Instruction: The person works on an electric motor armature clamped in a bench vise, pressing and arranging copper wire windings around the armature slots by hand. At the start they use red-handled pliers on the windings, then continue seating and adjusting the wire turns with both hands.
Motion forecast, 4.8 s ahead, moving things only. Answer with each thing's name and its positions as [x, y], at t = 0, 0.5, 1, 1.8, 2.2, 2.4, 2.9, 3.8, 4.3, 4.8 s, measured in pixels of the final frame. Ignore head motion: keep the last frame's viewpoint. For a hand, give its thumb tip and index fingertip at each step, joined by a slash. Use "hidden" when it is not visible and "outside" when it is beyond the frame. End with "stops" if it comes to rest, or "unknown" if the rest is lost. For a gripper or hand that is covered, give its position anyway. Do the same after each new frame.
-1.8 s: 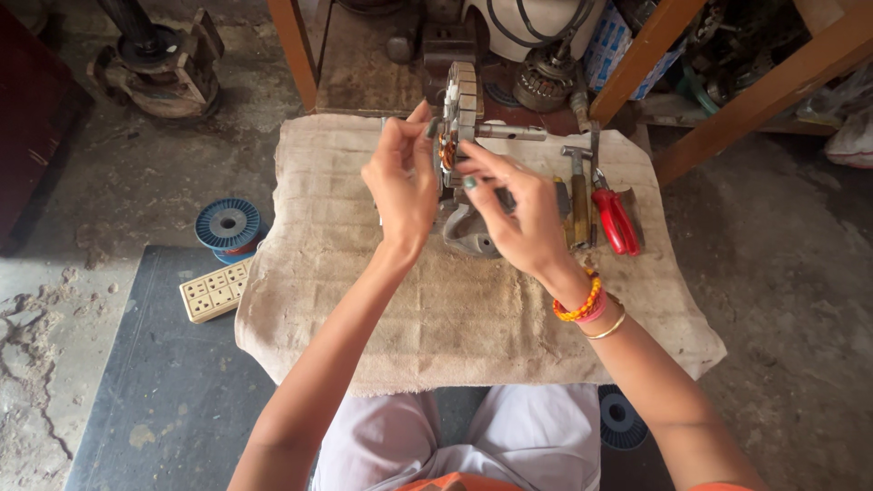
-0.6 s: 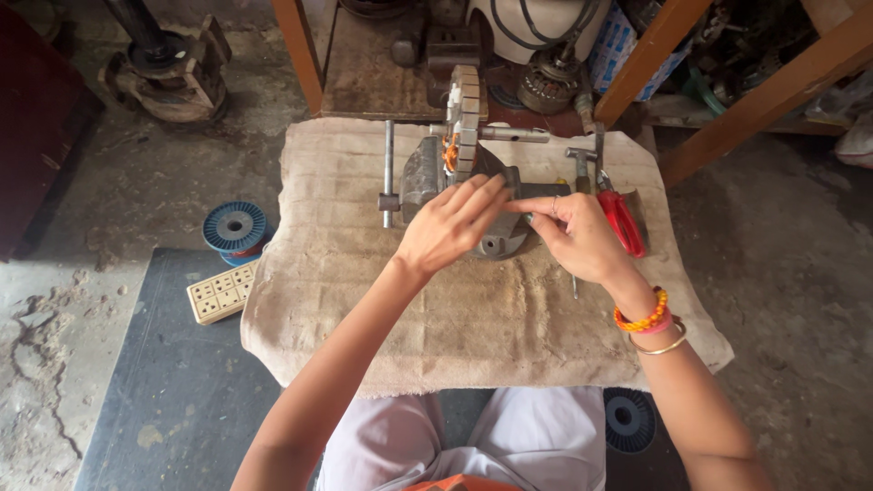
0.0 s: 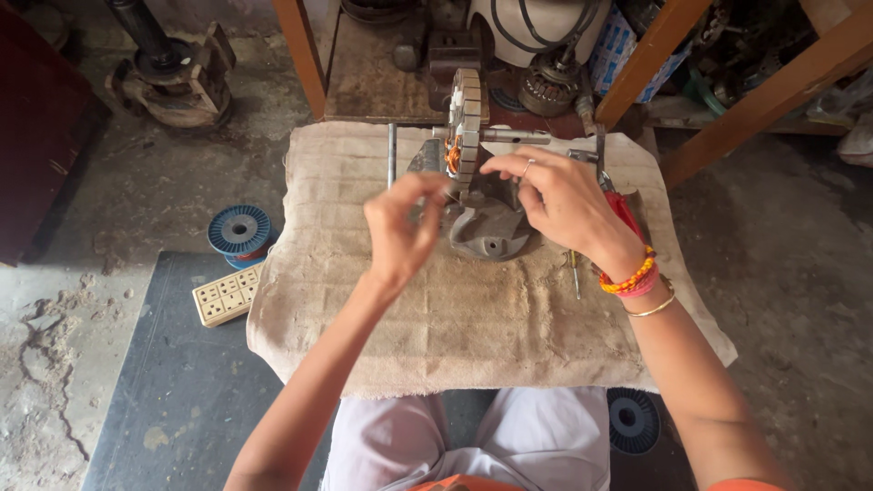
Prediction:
thin copper wire: [454, 184] [436, 158] [452, 142] [498, 170] [488, 179] [485, 186] [452, 171] [443, 162] [436, 147] [498, 143]
left hand: [436, 186]/[449, 179] [405, 144]/[409, 144] [442, 137]/[444, 119] [473, 210]/[503, 184] [482, 216]/[501, 192] [469, 209]/[485, 197] [438, 166]/[444, 162] [419, 153]/[427, 153] [405, 131]/[413, 128] [430, 135]/[434, 128]
right hand: [523, 188]/[482, 169] [514, 181]/[482, 151] [473, 163]/[460, 142] [539, 198]/[528, 183] [537, 205]/[514, 193] [523, 187]/[486, 173] [532, 182]/[497, 168] [519, 182]/[489, 154] [487, 192]/[471, 191] [554, 153]/[534, 145]

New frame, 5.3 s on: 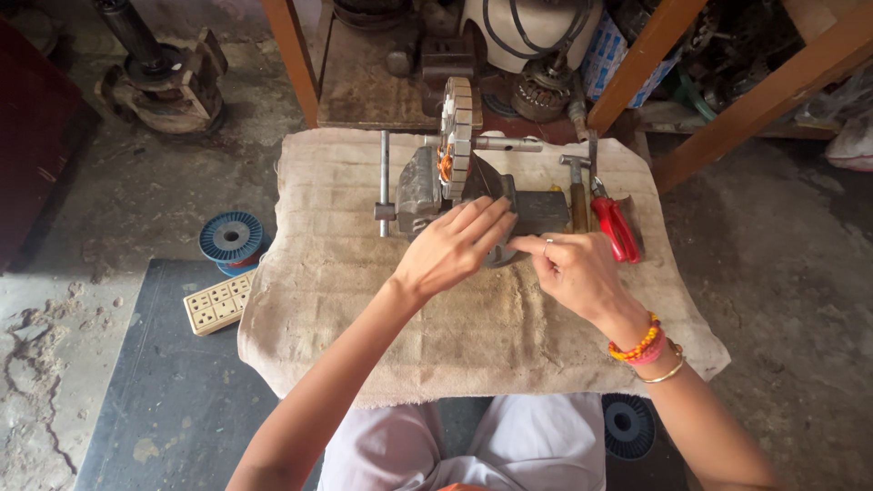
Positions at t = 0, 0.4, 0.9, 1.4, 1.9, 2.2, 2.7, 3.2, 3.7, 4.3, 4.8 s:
thin copper wire: [486, 184] [479, 193] [434, 178] [440, 184] [429, 166] [421, 152] [486, 142] [490, 144] [509, 152] [479, 187] [442, 174]
left hand: [475, 234]/[501, 210] [466, 235]/[483, 219] [407, 187]/[420, 174] [421, 174]/[429, 167] [398, 147]/[410, 144] [374, 133]/[386, 122] [427, 150]/[441, 124] [422, 156]/[444, 132] [418, 154]/[428, 128] [480, 241]/[492, 225] [430, 173]/[431, 201]
right hand: [537, 247]/[514, 242] [516, 202]/[476, 181] [486, 194]/[454, 175] [483, 183]/[465, 176] [495, 174]/[478, 161] [459, 190]/[449, 157] [520, 137]/[505, 148] [530, 148]/[515, 141] [570, 162]/[548, 156] [538, 207]/[507, 186] [515, 178]/[480, 165]

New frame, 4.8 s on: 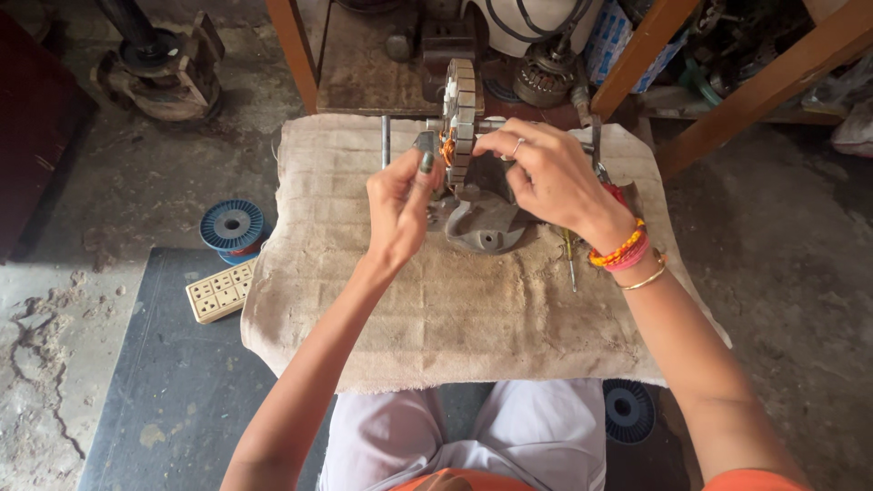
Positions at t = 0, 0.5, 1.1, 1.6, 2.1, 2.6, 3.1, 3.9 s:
thin copper wire: [443, 161] [432, 140] [479, 125] [491, 139] [482, 164] [456, 165] [434, 138] [468, 121]
left hand: [432, 160]/[433, 188] [394, 115]/[417, 123] [433, 144]/[449, 106] [422, 147]/[433, 110] [472, 206]/[487, 182] [429, 158]/[432, 168] [392, 121]/[398, 128] [433, 141]/[445, 120]
right hand: [517, 165]/[482, 151] [506, 156]/[484, 128] [502, 121]/[490, 120] [533, 147]/[510, 137] [521, 204]/[502, 190] [516, 177]/[481, 158] [516, 156]/[491, 119] [500, 127]/[482, 114]

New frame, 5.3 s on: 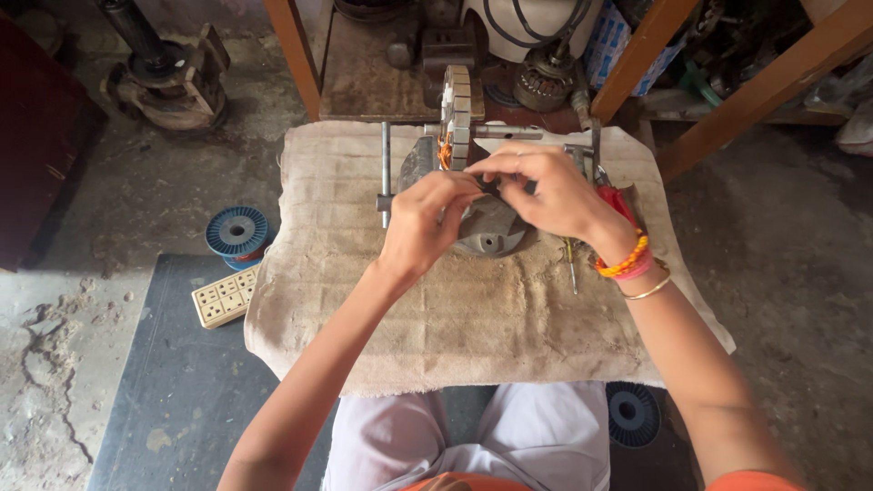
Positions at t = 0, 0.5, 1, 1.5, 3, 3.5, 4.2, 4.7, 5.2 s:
thin copper wire: [472, 177] [446, 162] [437, 136] [478, 128] [477, 188] [438, 161] [440, 130] [480, 130] [495, 155]
left hand: [464, 200]/[471, 191] [414, 145]/[414, 154] [417, 129]/[421, 134] [432, 139]/[437, 126] [454, 207]/[473, 192] [413, 159]/[424, 146] [420, 113]/[421, 100] [432, 136]/[439, 118] [446, 177]/[464, 151]
right hand: [506, 183]/[473, 168] [512, 170]/[479, 147] [498, 154]/[484, 132] [523, 136]/[503, 125] [503, 179]/[463, 158] [515, 165]/[474, 140] [469, 154]/[455, 123] [513, 135]/[495, 130] [546, 176]/[522, 170]

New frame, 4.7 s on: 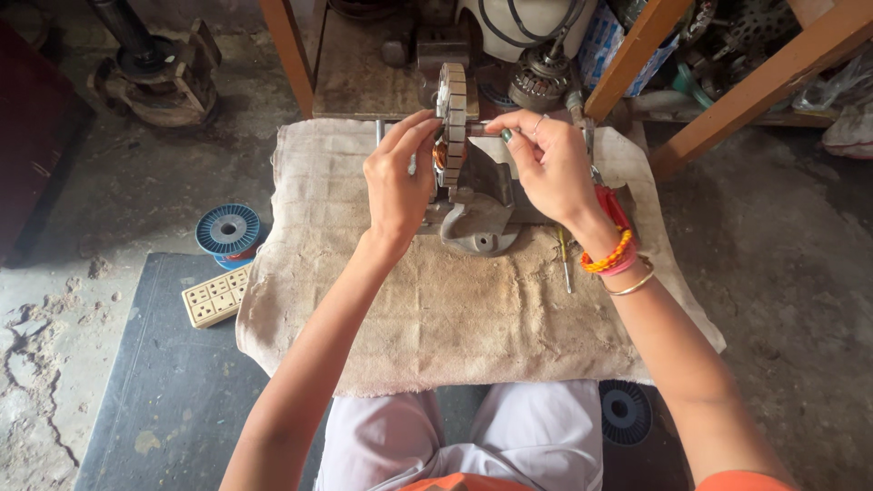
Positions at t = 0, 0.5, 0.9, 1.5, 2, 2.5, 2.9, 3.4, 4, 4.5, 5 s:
thin copper wire: [475, 130] [490, 155] [476, 167] [441, 158] [425, 131] [458, 129] [473, 128] [478, 167] [446, 169] [432, 148] [450, 129]
left hand: [426, 135]/[434, 116] [440, 176]/[458, 150] [471, 211]/[491, 189] [426, 140]/[430, 142] [393, 112]/[402, 114] [429, 134]/[442, 108] [425, 149]/[441, 123] [465, 211]/[482, 183] [416, 152]/[425, 157] [394, 132]/[399, 133] [437, 135]/[441, 122]
right hand: [508, 135]/[489, 129] [540, 176]/[516, 169] [530, 187]/[506, 186] [519, 171]/[480, 156] [496, 172]/[478, 136] [484, 143]/[469, 130] [518, 138]/[494, 126] [516, 208]/[497, 195] [509, 176]/[474, 159] [503, 171]/[474, 143] [465, 161]/[457, 130]

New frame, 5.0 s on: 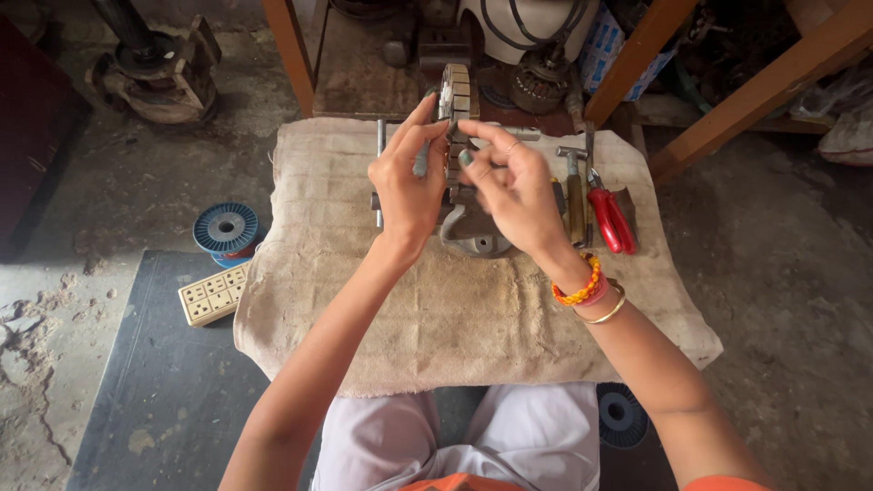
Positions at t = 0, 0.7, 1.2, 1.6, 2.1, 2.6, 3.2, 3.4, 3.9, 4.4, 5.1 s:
thin copper wire: [452, 130] [478, 135] [475, 179] [453, 177] [432, 149] [450, 126] [475, 131] [484, 144] [475, 173] [446, 169] [431, 138]
left hand: [438, 136]/[443, 123] [428, 151]/[437, 123] [458, 209]/[477, 186] [427, 181]/[438, 178] [399, 128]/[403, 128] [440, 125]/[447, 108] [428, 163]/[441, 126] [419, 170]/[427, 126] [459, 200]/[473, 184] [420, 154]/[425, 162] [397, 115]/[403, 119]
right hand: [466, 162]/[458, 131] [522, 151]/[501, 142] [508, 217]/[487, 204] [506, 184]/[471, 166] [506, 170]/[475, 141] [468, 158]/[462, 118] [519, 142]/[499, 131] [523, 165]/[499, 150] [514, 195]/[489, 180] [513, 177]/[476, 158] [512, 163]/[480, 138]

